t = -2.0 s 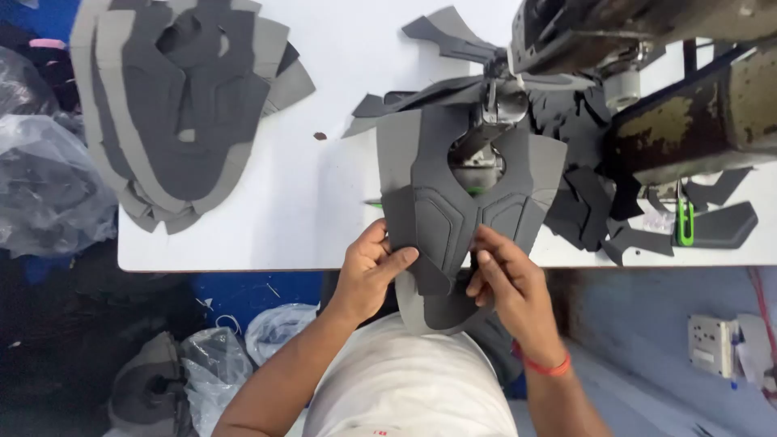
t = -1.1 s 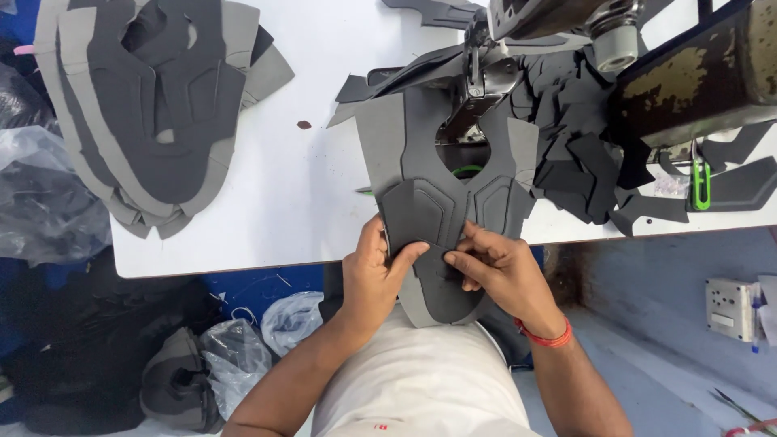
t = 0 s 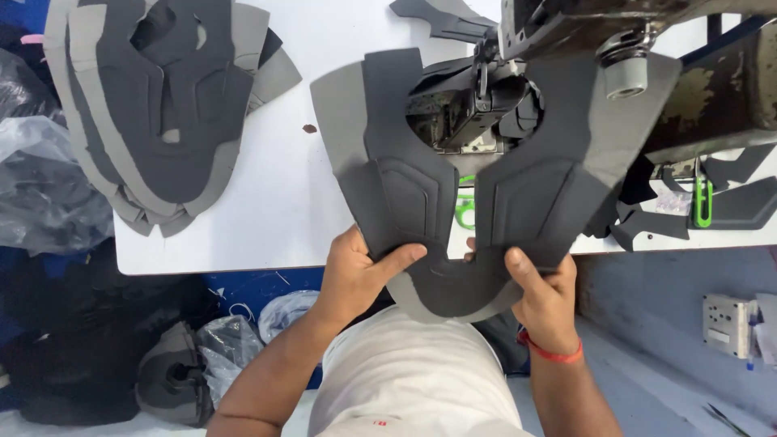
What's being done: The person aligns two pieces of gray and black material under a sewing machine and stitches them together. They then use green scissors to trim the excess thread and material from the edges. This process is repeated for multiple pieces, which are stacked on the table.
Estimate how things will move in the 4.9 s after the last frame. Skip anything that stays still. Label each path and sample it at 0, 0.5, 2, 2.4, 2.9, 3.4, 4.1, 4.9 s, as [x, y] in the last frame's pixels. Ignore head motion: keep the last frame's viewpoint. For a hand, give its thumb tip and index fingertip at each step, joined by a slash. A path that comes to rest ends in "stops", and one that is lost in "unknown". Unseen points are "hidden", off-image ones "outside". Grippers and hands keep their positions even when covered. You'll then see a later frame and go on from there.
gray and black shoe upper: [467, 204] [468, 182] [477, 185] [477, 186] [478, 185] [469, 183] [493, 188] [507, 201]
left hand: [419, 252]/[412, 239] [425, 230]/[415, 215] [433, 227]/[425, 213] [434, 227]/[424, 211] [435, 226]/[424, 214] [441, 237]/[435, 221] [473, 266]/[471, 248] [476, 202]/[447, 217]
right hand: [511, 255]/[493, 236] [514, 222]/[500, 201] [523, 213]/[551, 172] [525, 212]/[555, 173] [525, 212]/[554, 174] [526, 224]/[533, 195] [496, 268]/[497, 259] [504, 267]/[510, 256]

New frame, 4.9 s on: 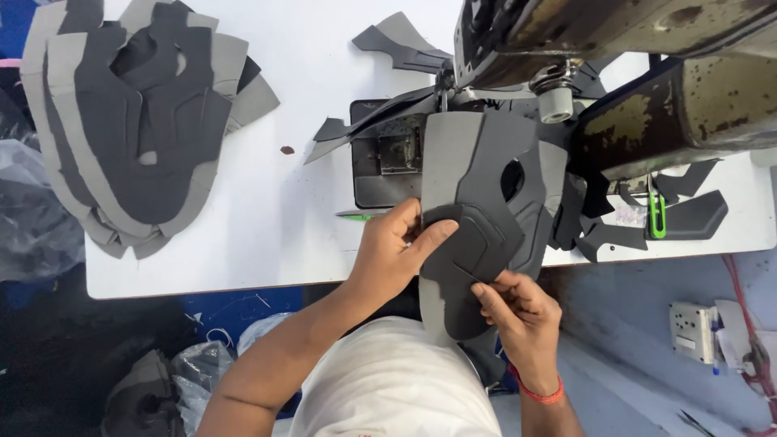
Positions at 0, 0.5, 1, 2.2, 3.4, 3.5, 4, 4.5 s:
gray and black shoe upper: [483, 225] [468, 217] [464, 211] [455, 160] [452, 134] [451, 133] [427, 124] [420, 121]
left hand: [452, 227]/[425, 240] [431, 207]/[414, 224] [433, 194]/[411, 212] [432, 104]/[420, 109] [429, 121]/[404, 72] [428, 114]/[403, 63] [434, 68]/[466, 45] [429, 126]/[412, 98]
right hand: [481, 288]/[487, 277] [474, 287]/[479, 276] [468, 280]/[474, 270] [473, 196]/[480, 184] [478, 143]/[504, 103] [476, 141]/[496, 108] [449, 133]/[478, 91] [463, 124]/[472, 96]

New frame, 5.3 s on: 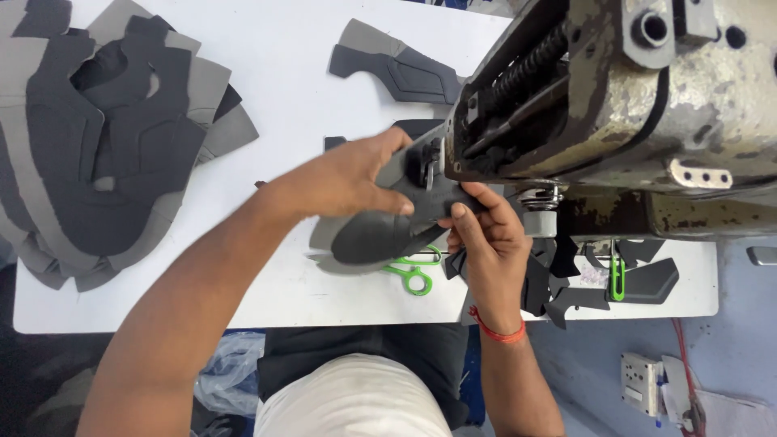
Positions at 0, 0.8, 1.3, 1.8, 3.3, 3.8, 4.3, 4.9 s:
gray and black shoe upper: [401, 204] [408, 186] [415, 190] [432, 198] [425, 180] stops
gray and black shoe upper: [407, 95] [407, 95] [407, 95] [407, 95] [407, 95] [320, 56] [322, 31] [331, 102]
green scissors: [398, 267] [398, 267] [398, 267] [398, 267] [395, 264] [395, 291] stops
left hand: [410, 212]/[409, 166] [417, 184]/[433, 127] [422, 183]/[435, 133] [425, 206]/[410, 143] [338, 172]/[312, 137] [349, 109]/[354, 98] [366, 75]/[364, 50] [295, 125]/[289, 102]
right hand: [460, 208]/[464, 183] [401, 263]/[370, 283] [425, 247]/[413, 244] [502, 250]/[509, 245] [420, 279]/[419, 260] [406, 322]/[422, 310] [409, 324]/[421, 314] [409, 322]/[410, 312]

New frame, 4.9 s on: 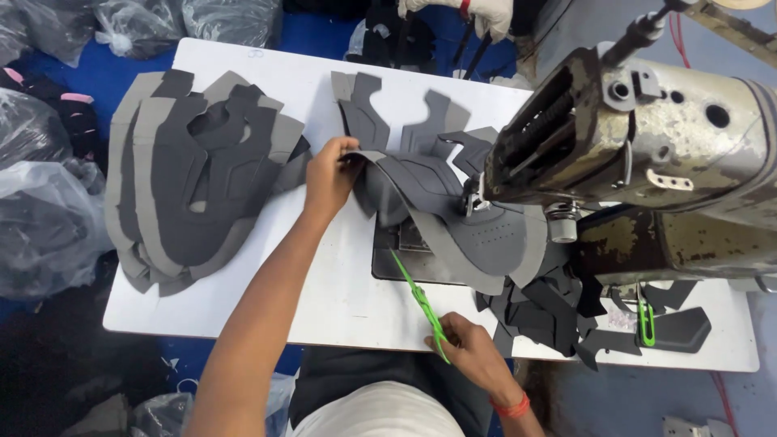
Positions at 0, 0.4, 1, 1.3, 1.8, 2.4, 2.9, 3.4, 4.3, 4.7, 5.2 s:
gray and black shoe upper: [461, 212] [461, 212] [461, 212] [461, 212] [461, 212] [433, 214] [426, 204] [412, 176] [405, 159] [406, 161] [393, 200]
gray and black shoe upper: [395, 140] [351, 210] [342, 211] [342, 188] [391, 90] stops
green scissors: [425, 307] [389, 295] [359, 276] [391, 289] [406, 265] [411, 282] stops
left hand: [354, 162]/[353, 143] [337, 242]/[321, 191] [342, 262]/[346, 236] [331, 225]/[333, 201] [324, 176]/[317, 165] [437, 224]/[437, 217] [435, 220]/[435, 212] [430, 193]/[427, 181] [438, 198]/[438, 195] [438, 201]/[438, 193] [435, 213]/[433, 208]
right hand: [436, 343]/[437, 335] [386, 336]/[410, 316] [362, 313]/[385, 310] [395, 325]/[409, 323] [423, 297]/[430, 279] [486, 262]/[496, 239] [488, 251]/[499, 227] [495, 222]/[495, 234] [439, 302]/[437, 294] stops

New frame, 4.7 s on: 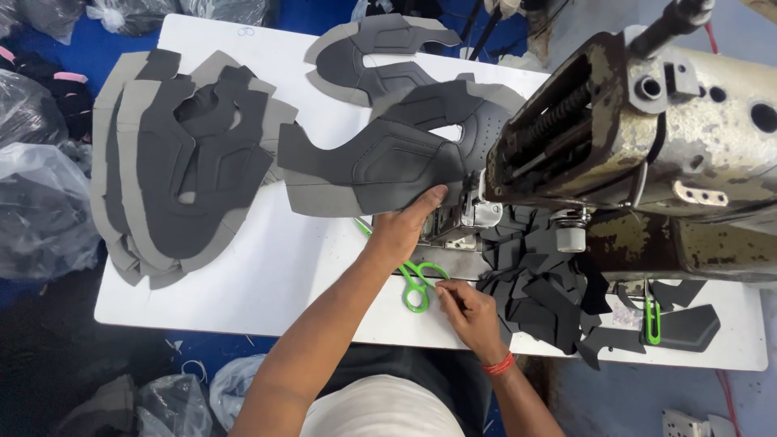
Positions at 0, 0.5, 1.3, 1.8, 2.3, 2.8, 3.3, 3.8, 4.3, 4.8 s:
gray and black shoe upper: [407, 148] [393, 189] [507, 229] [501, 226] [397, 132] [420, 149] stops
small black fabric overlay: hidden hidden hidden hidden hidden hidden [568, 314] [575, 312] [451, 302] [419, 324]
left hand: [440, 191]/[440, 182] [437, 203]/[435, 198] [448, 252]/[444, 256] [445, 251]/[430, 227] [400, 168]/[410, 177] [424, 265]/[403, 290] [407, 321]/[396, 322] [411, 320]/[398, 323] [440, 288]/[444, 292] [192, 170]/[162, 168]
right hand: [440, 292]/[439, 285] [441, 292]/[438, 287] [505, 298]/[499, 275] [494, 294]/[491, 285] [555, 315]/[547, 306] [524, 350]/[525, 343] [516, 319]/[530, 318] [568, 312]/[594, 316] [459, 343]/[470, 332] [438, 320]/[429, 322]

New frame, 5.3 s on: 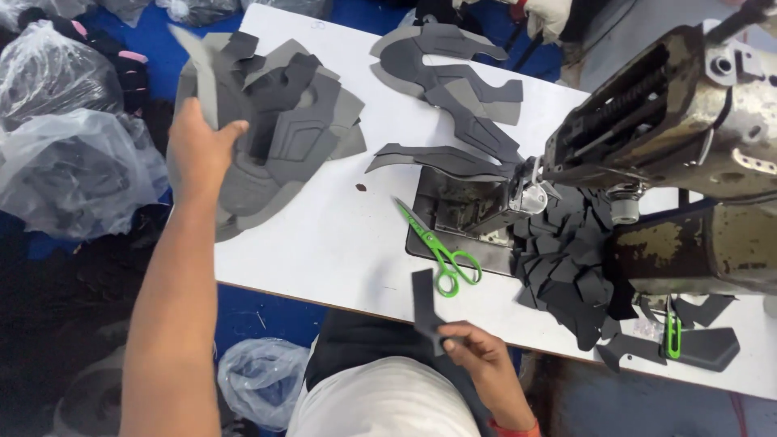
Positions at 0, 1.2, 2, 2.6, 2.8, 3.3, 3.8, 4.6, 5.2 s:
gray and black shoe upper: [261, 140] [477, 282] [483, 279] [477, 291] [472, 290] [479, 290] [485, 285] [511, 279] [511, 279]
small black fabric overlay: [426, 313] [485, 326] [445, 307] [431, 304] [426, 303] [434, 305] [435, 301] [441, 278] [442, 278]
left hand: [249, 132]/[202, 111] [444, 298]/[442, 282] [447, 316]/[447, 293] [432, 312]/[434, 289] [432, 312]/[432, 290] [438, 315]/[435, 292] [452, 327]/[453, 314] [470, 305]/[462, 296] [473, 306]/[466, 295]
right hand: [448, 345]/[440, 335] [505, 337]/[511, 320] [455, 334]/[461, 311] [475, 334]/[466, 308] [471, 335]/[463, 310] [466, 332]/[471, 308] [480, 334]/[488, 311] [540, 328]/[542, 310] [542, 325]/[543, 310]

